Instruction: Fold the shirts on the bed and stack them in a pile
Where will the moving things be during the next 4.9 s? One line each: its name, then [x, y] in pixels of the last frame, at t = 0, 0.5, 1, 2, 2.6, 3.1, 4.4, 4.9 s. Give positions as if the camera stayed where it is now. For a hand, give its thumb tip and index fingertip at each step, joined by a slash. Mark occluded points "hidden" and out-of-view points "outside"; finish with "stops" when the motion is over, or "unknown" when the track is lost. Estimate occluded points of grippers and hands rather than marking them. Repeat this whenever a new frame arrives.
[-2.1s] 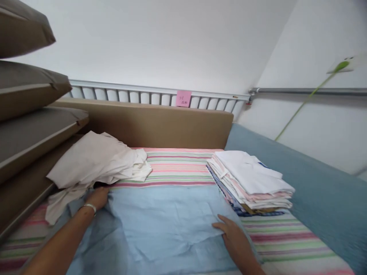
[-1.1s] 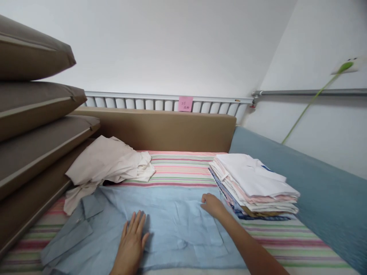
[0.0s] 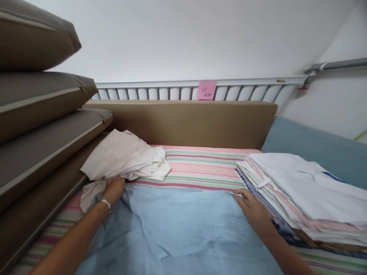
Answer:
light blue shirt: [175, 233] [173, 231] [175, 226] [172, 233] [150, 235] [143, 244] [155, 234] [162, 233]
left hand: [122, 184]/[125, 186] [121, 184]/[121, 187] [162, 212]/[164, 198] [245, 225]/[230, 210] [198, 210]/[213, 210] [189, 228]/[190, 222] [206, 261]/[202, 238] unknown
right hand: [234, 195]/[233, 194] [235, 197]/[234, 191] [224, 216]/[221, 201] [270, 232]/[269, 238] [208, 224]/[205, 209] [199, 233]/[196, 216] [194, 211]/[192, 199] unknown

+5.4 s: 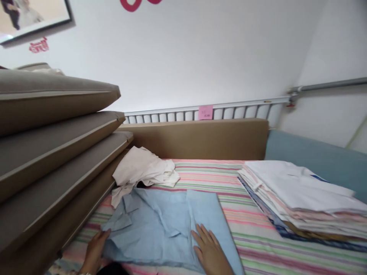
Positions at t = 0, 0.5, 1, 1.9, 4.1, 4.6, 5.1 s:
light blue shirt: [180, 221] [186, 220] [191, 227] [196, 226] [194, 224] [196, 233] [192, 239]
right hand: [196, 247]/[191, 232] [224, 208]/[211, 207] [215, 219]/[215, 218] [221, 223]/[222, 227] [225, 197]/[224, 199] [221, 228]/[217, 228] [216, 251]/[215, 246]

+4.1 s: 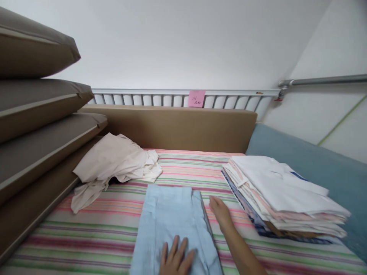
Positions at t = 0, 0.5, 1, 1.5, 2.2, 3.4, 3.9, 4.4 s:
light blue shirt: [172, 228] [174, 239] [168, 248] [168, 245] [164, 245] outside outside [190, 249]
left hand: [191, 269]/[193, 251] [140, 247]/[140, 247] [126, 247]/[125, 241] outside outside outside [153, 232]/[154, 232] [159, 214]/[156, 214]
right hand: [208, 195]/[206, 197] [202, 236]/[197, 231] [194, 268]/[193, 255] [192, 272]/[191, 252] outside [209, 269]/[199, 254] [252, 233]/[241, 230] [236, 220]/[230, 219]

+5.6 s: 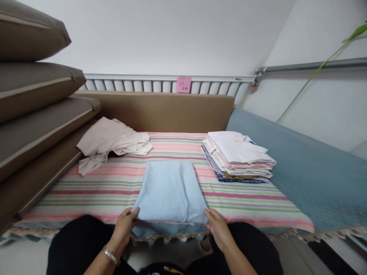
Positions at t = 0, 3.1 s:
light blue shirt: [170, 192] [240, 143]
right hand: [204, 209]/[203, 212] [268, 149]/[268, 147]

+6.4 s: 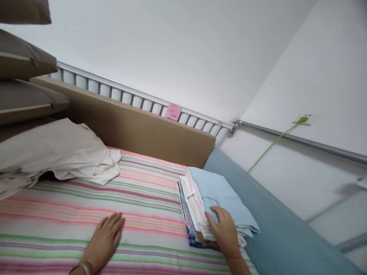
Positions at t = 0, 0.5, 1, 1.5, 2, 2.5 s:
light blue shirt: [222, 199] [222, 199] [222, 200] [227, 201] [233, 202] [232, 204]
left hand: [121, 230]/[126, 219] [120, 230]/[125, 219] [120, 229]/[125, 219] [158, 200]/[163, 192] [198, 187]/[205, 182] [195, 190]/[202, 185]
right hand: [207, 212]/[209, 208] [211, 221]/[207, 216] [220, 226]/[218, 229] [221, 231]/[218, 231] [221, 223]/[217, 231] [223, 230]/[218, 237]

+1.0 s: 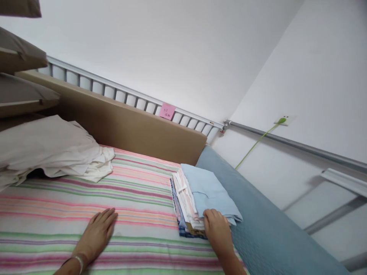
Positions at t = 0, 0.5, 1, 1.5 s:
light blue shirt: [209, 192] [213, 194] [219, 194] [218, 196]
left hand: [113, 224]/[118, 214] [151, 194]/[156, 188] [189, 183]/[196, 178] [187, 185]/[193, 181]

